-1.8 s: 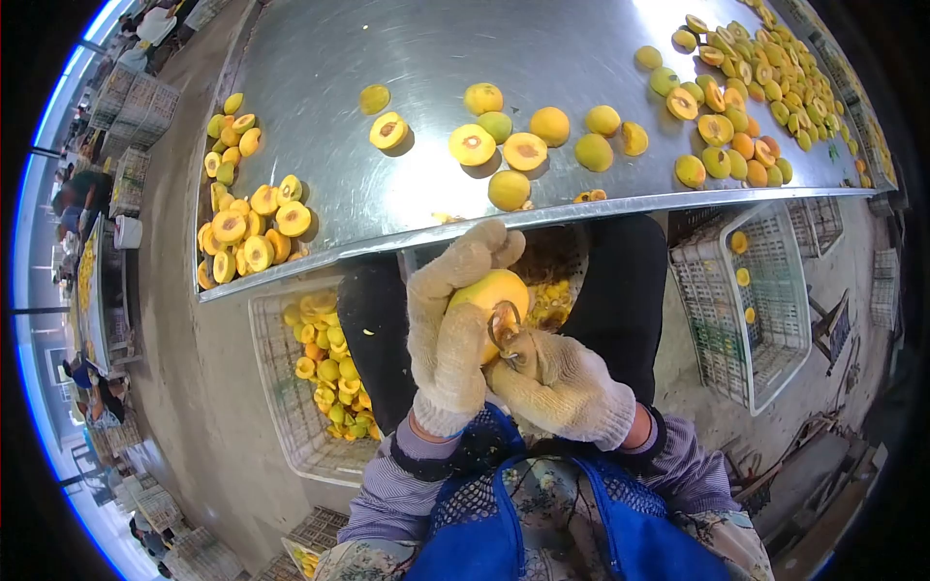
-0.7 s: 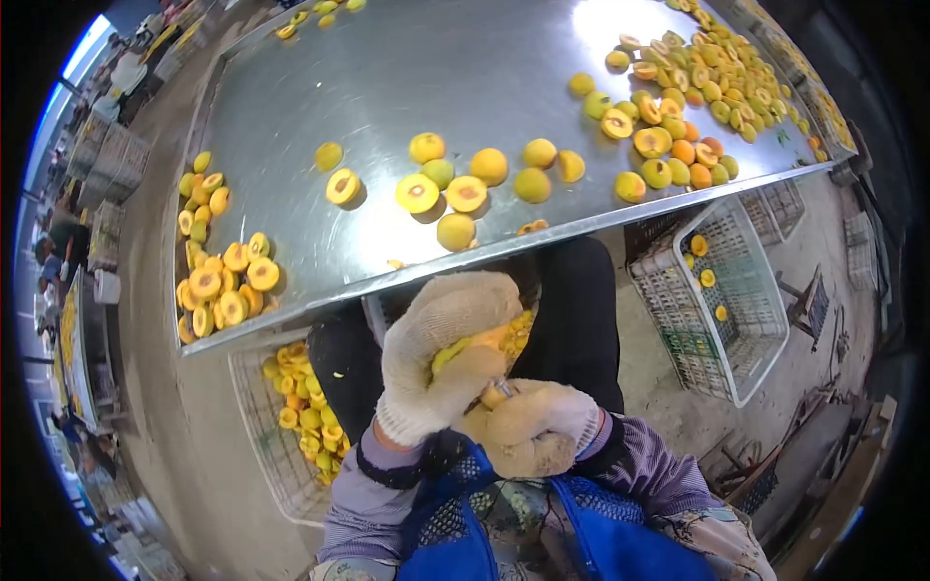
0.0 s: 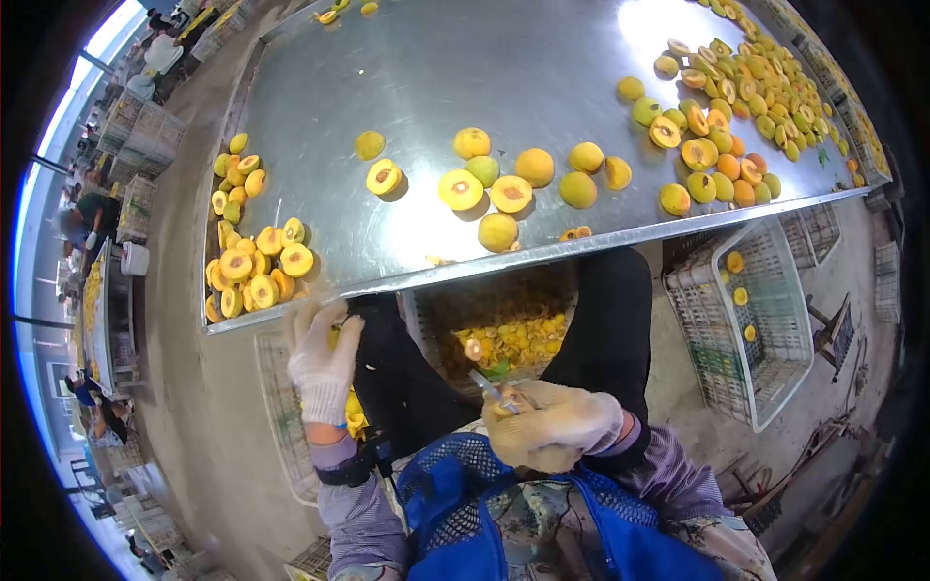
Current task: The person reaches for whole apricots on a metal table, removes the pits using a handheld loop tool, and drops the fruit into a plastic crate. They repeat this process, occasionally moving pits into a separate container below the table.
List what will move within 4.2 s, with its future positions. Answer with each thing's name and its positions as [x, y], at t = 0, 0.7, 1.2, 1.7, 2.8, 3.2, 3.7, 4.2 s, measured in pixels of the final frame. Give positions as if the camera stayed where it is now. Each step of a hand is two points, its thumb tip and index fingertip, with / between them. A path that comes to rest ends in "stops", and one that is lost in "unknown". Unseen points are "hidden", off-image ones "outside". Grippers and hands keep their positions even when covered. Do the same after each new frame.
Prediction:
metal loop pitting tool: [490, 389] [526, 313] [527, 348] hidden [525, 372] [553, 407] [560, 397] hidden
yellow apricot half: [461, 189] [497, 255] [525, 320] [547, 312] [527, 377] [557, 388] hidden hidden
left hand: [350, 318]/[338, 300] [494, 243]/[499, 220] [497, 313]/[513, 272] [569, 338]/[581, 294] [491, 377]/[514, 308] [544, 373]/[566, 323] [582, 343]/[580, 320] [573, 359]/[584, 333]
right hand: [503, 427]/[495, 440] [508, 354]/[517, 369] [510, 379]/[514, 387] [538, 387]/[517, 374] [508, 417]/[510, 413] [520, 429]/[508, 440] [543, 413]/[533, 429] [539, 441]/[554, 457]

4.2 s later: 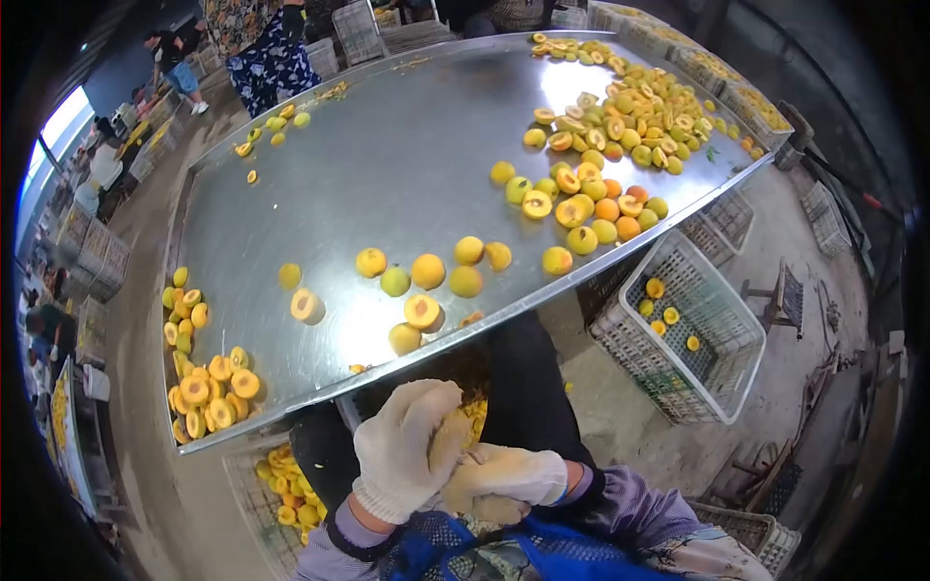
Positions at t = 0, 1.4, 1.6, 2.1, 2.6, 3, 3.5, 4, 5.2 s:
metal loop pitting tool: hidden [447, 464] [447, 468] [433, 505] [434, 446] [412, 458] [379, 454] [406, 416] hidden
yellow apricot half: hidden [442, 443] [441, 446] [432, 448] [284, 484] hidden hidden hidden hidden
yellow apricot half: [305, 305] [305, 305] [305, 305] [305, 305] [305, 305] [305, 305] [305, 305] [326, 307] [357, 451]
left hand: [448, 419]/[450, 397] [406, 416]/[452, 397] [397, 413]/[452, 399] [392, 401]/[458, 403] [257, 476]/[266, 466] [276, 470]/[283, 469] [277, 391]/[271, 377] [335, 308]/[319, 302] [354, 454]/[371, 419]
right hand: [448, 489]/[469, 501] [453, 501]/[448, 511] [450, 503]/[441, 511] [451, 536]/[427, 519] [435, 486]/[448, 493] [407, 491]/[419, 495] [380, 486]/[396, 493] [405, 445]/[410, 453] [403, 454]/[400, 452]

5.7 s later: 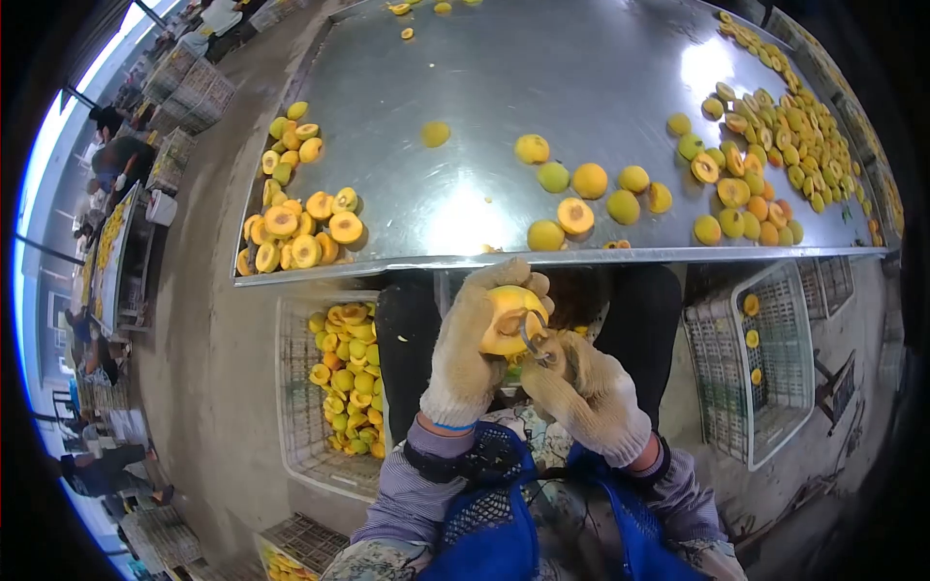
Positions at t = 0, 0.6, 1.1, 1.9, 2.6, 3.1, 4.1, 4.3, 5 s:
metal loop pitting tool: [533, 337] [554, 365] [576, 380] [580, 378] [584, 377] [586, 349] [572, 292] [575, 297] [546, 333]
yellow apricot half: [510, 320] [562, 345] [591, 360] [598, 364] [606, 369] hidden hidden hidden hidden
yellow-green apricot half: [434, 134] [434, 134] [434, 134] [434, 134] [434, 134] [434, 134] [462, 172] [472, 186] [539, 304]
left hand: [463, 284]/[512, 268] [543, 309]/[568, 298] [587, 345]/[602, 316] [602, 343]/[611, 324] [597, 333]/[625, 330] [378, 308]/[374, 299] [469, 175]/[461, 165] [450, 157]/[478, 166] [504, 254]/[557, 270]
right hand: [531, 382]/[537, 368] [540, 417]/[544, 429] [566, 414]/[550, 429] [578, 391]/[570, 411] [588, 406]/[578, 434] [590, 390]/[577, 404] [573, 345]/[566, 329] [577, 328]/[559, 341] [540, 375]/[540, 366]

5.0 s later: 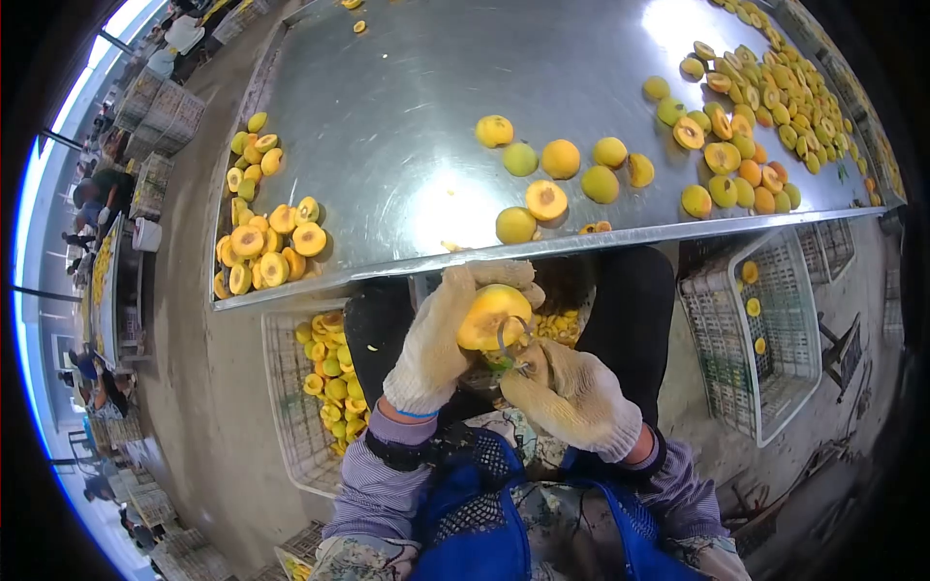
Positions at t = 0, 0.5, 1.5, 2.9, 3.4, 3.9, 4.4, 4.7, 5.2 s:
metal loop pitting tool: [513, 343] [517, 370] hidden [536, 348] [544, 304] [544, 336] [560, 334] [566, 323] [548, 313]
yellow-green apricot half: [494, 318] [527, 351] hidden hidden hidden hidden hidden hidden hidden
yellow apricot half: [514, 225] [514, 225] [514, 225] [508, 201] [519, 258] [542, 313] [547, 323] [517, 329] [519, 319]
left hand: [443, 269]/[517, 272] [491, 321]/[540, 304] [551, 346]/[552, 325] [522, 213]/[505, 188] [483, 206]/[533, 219] [508, 276]/[550, 265] [551, 269]/[579, 271] [533, 318]/[563, 282] [501, 286]/[536, 262]
right hand: [509, 390]/[509, 378] [507, 412]/[517, 399] [536, 424]/[538, 436] [533, 385]/[536, 407] [537, 350]/[537, 357] [534, 374]/[537, 373] [549, 378]/[553, 399] [569, 349]/[568, 345] [553, 364]/[551, 354]

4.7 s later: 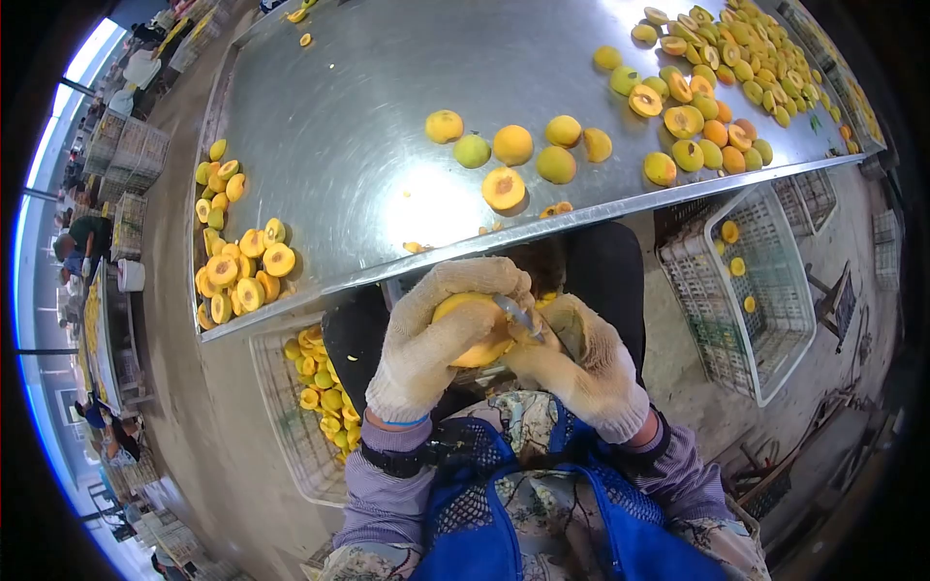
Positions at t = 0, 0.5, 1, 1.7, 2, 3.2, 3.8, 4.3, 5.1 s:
metal loop pitting tool: [520, 317] [501, 309] [489, 344] [505, 357] [498, 342] hidden [520, 359] [522, 361] [525, 365]
yellow apricot half: [472, 328] [469, 320] [472, 338] [505, 333] [492, 325] [486, 335] [508, 325] [512, 316] [534, 340]
left hand: [479, 318]/[508, 277] [434, 294]/[480, 260] [422, 318]/[477, 280] [486, 295]/[512, 282] [471, 277]/[512, 278] [505, 305]/[511, 285] [523, 317]/[544, 291] [545, 306]/[551, 286] [495, 310]/[547, 304]
right hand: [524, 344]/[526, 338] [510, 360]/[510, 349] [486, 388]/[488, 386] [522, 383]/[519, 428] [513, 361]/[499, 387] [531, 389]/[500, 394] [551, 346]/[522, 378] [586, 350]/[541, 371] [541, 350]/[522, 390]

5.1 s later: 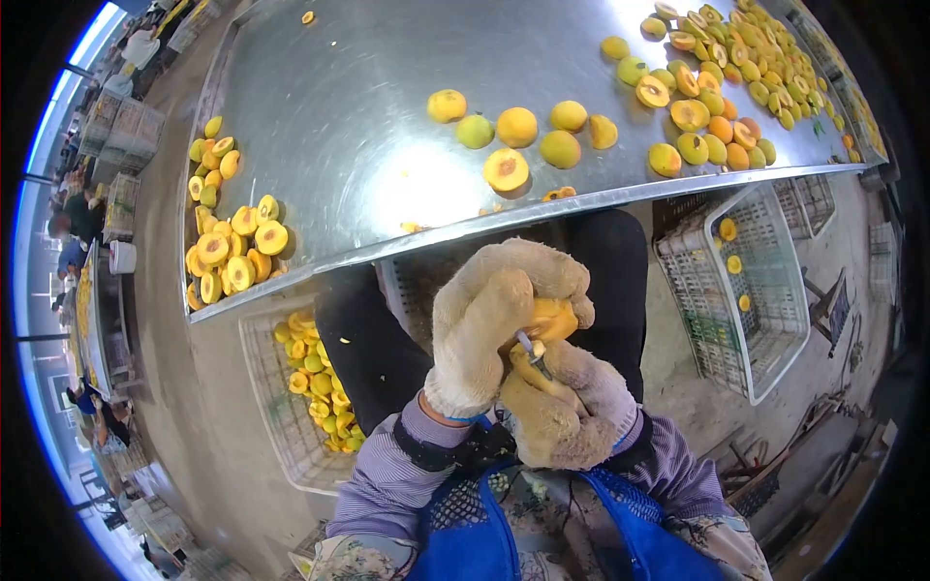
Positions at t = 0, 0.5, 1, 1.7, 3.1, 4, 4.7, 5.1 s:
metal loop pitting tool: [529, 350] [502, 352] [515, 352] [444, 355] hidden hidden [504, 310] [503, 322]
yellow apricot half: [546, 321] [516, 324] [315, 335] hidden hidden hidden hidden hidden
yellow apricot half: [568, 116] [568, 116] [568, 116] [568, 116] hidden [501, 168] [493, 289] [497, 303]
orange apricot half: [516, 126] [516, 126] [516, 126] [516, 126] [516, 126] [437, 162] [460, 162] [460, 162]
yellow apricot half: [506, 170] [506, 170] [506, 170] [506, 170] [506, 170] [423, 203] [449, 202] [449, 202]
left hand: [507, 287]/[560, 284] [465, 260]/[532, 266] [267, 324]/[303, 299] [298, 344]/[292, 329] [603, 154]/[608, 114] [485, 162]/[501, 146] [446, 249]/[492, 235] [450, 276]/[474, 230]
right hand: [546, 335]/[526, 376] [535, 356]/[526, 427] [539, 375]/[512, 386] [458, 397]/[471, 400] [624, 231]/[617, 281] [568, 314]/[555, 313] [501, 356]/[509, 353] [502, 368]/[515, 373]

